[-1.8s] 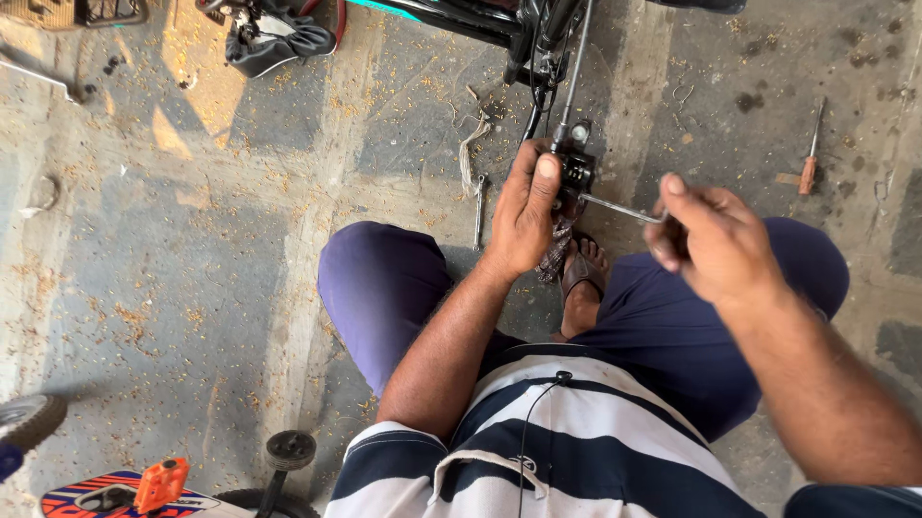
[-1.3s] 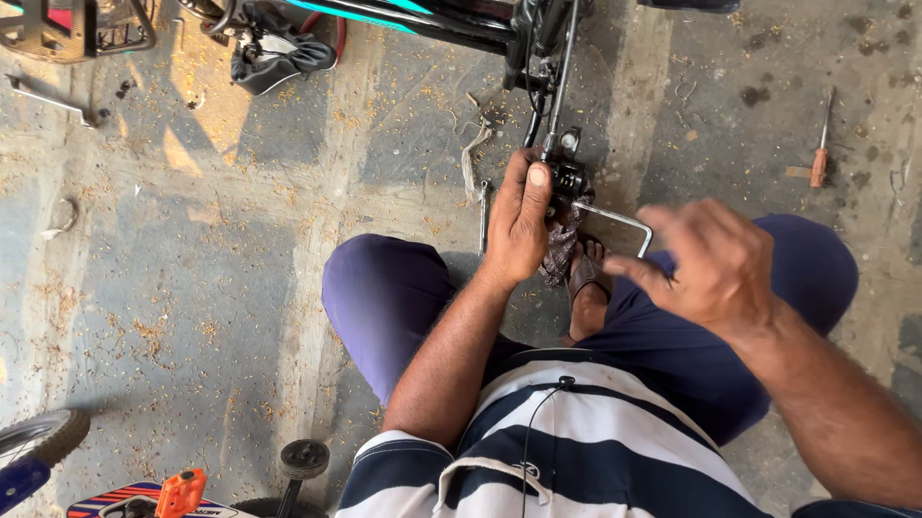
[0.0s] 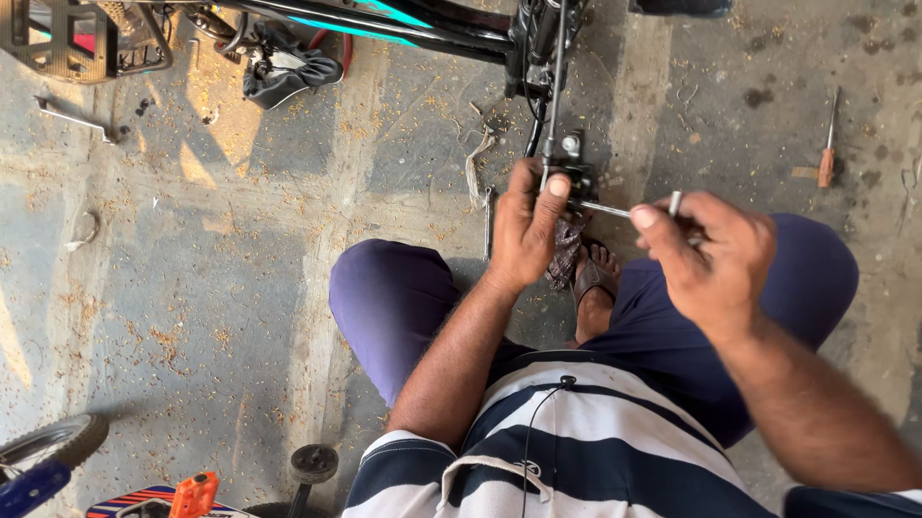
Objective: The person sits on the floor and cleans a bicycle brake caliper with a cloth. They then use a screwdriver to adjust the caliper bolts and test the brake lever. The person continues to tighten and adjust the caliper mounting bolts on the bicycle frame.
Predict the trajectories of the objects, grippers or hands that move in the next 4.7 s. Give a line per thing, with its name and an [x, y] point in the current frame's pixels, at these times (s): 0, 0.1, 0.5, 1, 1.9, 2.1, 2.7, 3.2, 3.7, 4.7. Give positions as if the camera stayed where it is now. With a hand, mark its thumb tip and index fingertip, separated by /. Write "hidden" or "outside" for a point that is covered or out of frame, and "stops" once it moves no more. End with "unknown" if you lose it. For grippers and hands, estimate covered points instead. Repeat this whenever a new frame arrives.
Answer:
black disc brake caliper: [573, 178] [574, 178] [536, 165] [499, 137] [547, 166] [543, 170] [546, 170] [541, 177] [565, 166] [560, 180]
silver L-shaped hex key: [627, 213] [641, 207] [711, 164] [615, 200] [633, 230] [592, 178] [560, 161] [559, 171] [594, 162] hidden
left hand: [558, 180]/[560, 172] [553, 174]/[561, 174] [504, 143]/[553, 162] [488, 133]/[520, 131] [526, 152]/[547, 139] [517, 152]/[556, 152] [524, 151]/[558, 162] [512, 150]/[551, 157] [555, 127]/[589, 119] [556, 135]/[581, 130]
right hand: [650, 208]/[655, 220] [675, 195]/[680, 223] [691, 167]/[696, 188] [626, 186]/[631, 190] [625, 199]/[613, 181] [594, 187]/[593, 165] [563, 182]/[559, 164] [567, 168]/[580, 170] [594, 162]/[609, 142] [572, 210]/[574, 188]

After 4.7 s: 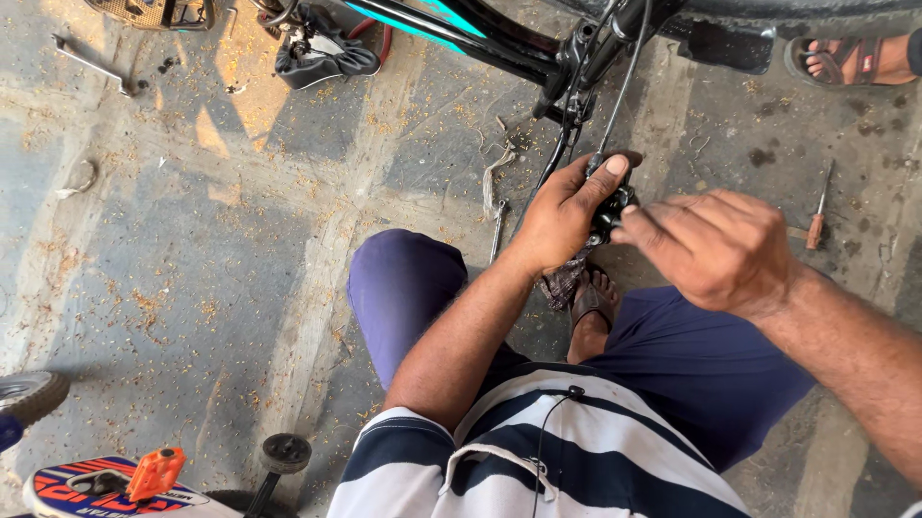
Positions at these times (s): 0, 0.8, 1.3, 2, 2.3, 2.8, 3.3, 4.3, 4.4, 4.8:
black disc brake caliper: [609, 206] [607, 216] [617, 210] [630, 197] [622, 201] [611, 201] [612, 204] stops
silver L-shaped hex key: hidden [672, 178] [631, 230] [629, 232] [629, 229] [642, 219] [700, 147] [646, 200] [681, 182] [628, 230]
left hand: [617, 163]/[635, 162] [618, 172]/[627, 194] [612, 170]/[636, 182] [641, 143]/[651, 177] [628, 149]/[640, 178] [623, 144]/[640, 186] [622, 143]/[642, 179] [628, 153]/[645, 187] [622, 149]/[641, 184] [625, 148]/[640, 177]
right hand: [625, 235]/[630, 215] [624, 243]/[629, 226] [613, 244]/[645, 207] [613, 245]/[660, 216] [613, 239]/[646, 220] [632, 233]/[653, 213] [648, 215]/[648, 201] [654, 209]/[675, 191] [661, 201]/[679, 185] [623, 241]/[641, 225]

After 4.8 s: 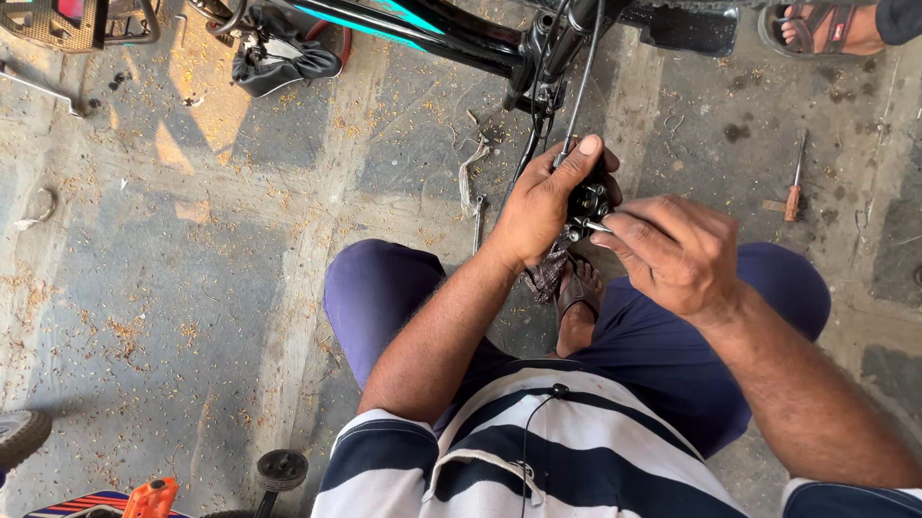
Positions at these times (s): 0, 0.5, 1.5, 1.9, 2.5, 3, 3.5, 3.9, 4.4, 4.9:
black disc brake caliper: [586, 203] [562, 198] [558, 183] [557, 194] [568, 198] [545, 186] [551, 194] [561, 194] [570, 174] [618, 158]
silver L-shaped hex key: [598, 227] [586, 223] [564, 214] [569, 218] [595, 196] [585, 194] [576, 191] [583, 196] [667, 211] [717, 182]
left hand: [589, 142]/[608, 170] [563, 154]/[568, 171] [555, 144]/[572, 152] [558, 154]/[567, 164] [560, 134]/[591, 167] [550, 139]/[566, 159] [553, 141]/[562, 155] [571, 144]/[579, 171] [542, 102]/[608, 133] [573, 194]/[617, 144]
right hand: [594, 240]/[611, 222] [579, 240]/[598, 223] [554, 237]/[594, 208] [551, 230]/[588, 217] [590, 205]/[603, 186] [572, 205]/[583, 189] [587, 207]/[618, 188] [574, 222]/[619, 196] [647, 178]/[606, 177] [667, 160]/[620, 166]

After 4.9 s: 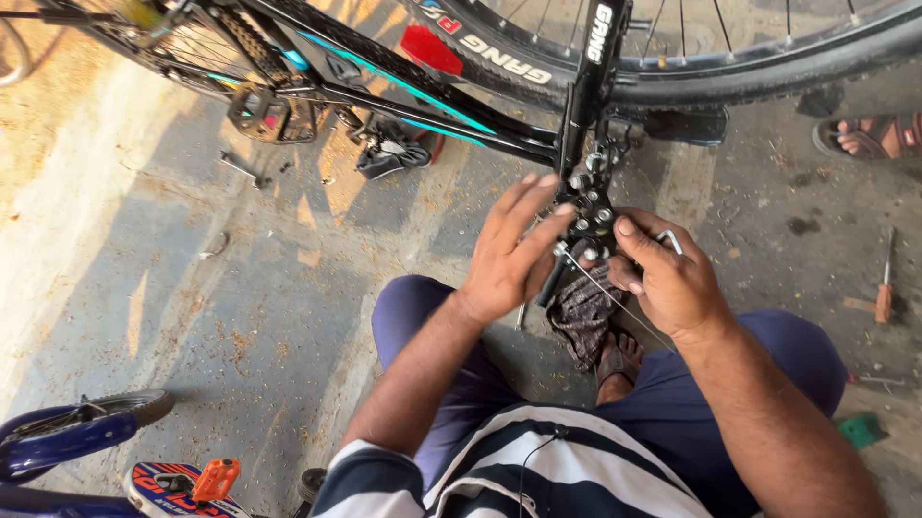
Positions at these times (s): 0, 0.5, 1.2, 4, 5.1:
black disc brake caliper: [589, 220] outside outside hidden outside
silver L-shaped hex key: [671, 242] [673, 181] [646, 157] outside outside
left hand: [549, 243]/[562, 202] [482, 10]/outside outside unknown
right hand: [625, 222]/[594, 227] [627, 161]/[596, 168] [616, 127]/[599, 123] [852, 243]/[867, 234] outside

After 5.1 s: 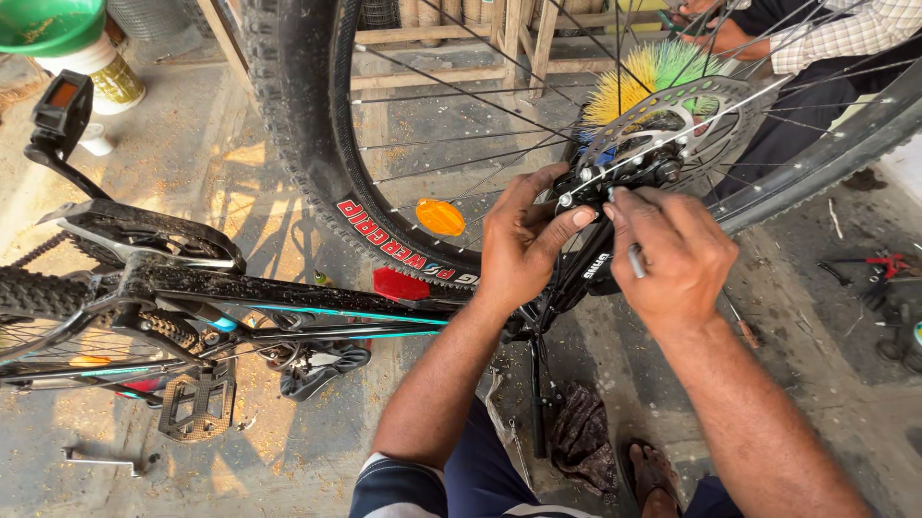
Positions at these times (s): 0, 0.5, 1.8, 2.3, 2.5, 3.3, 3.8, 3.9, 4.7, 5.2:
silver L-shaped hex key: [637, 262] [621, 254] [641, 272] [622, 246] [627, 254] [614, 267] [617, 250] [621, 254] [619, 261] [620, 263]
left hand: [586, 214]/[567, 167] [584, 214]/[566, 167] [590, 215]/[568, 164] [588, 215]/[567, 165] [587, 215]/[567, 165] [584, 215]/[564, 168] [583, 238]/[557, 191] stops
right hand: [617, 208]/[620, 190] [609, 194]/[630, 198] [619, 204]/[626, 189] [614, 187]/[635, 207] [607, 192]/[635, 190] [614, 202]/[629, 194] [609, 190]/[637, 211] [610, 194]/[636, 207] [616, 202]/[636, 206] [616, 201]/[635, 208]

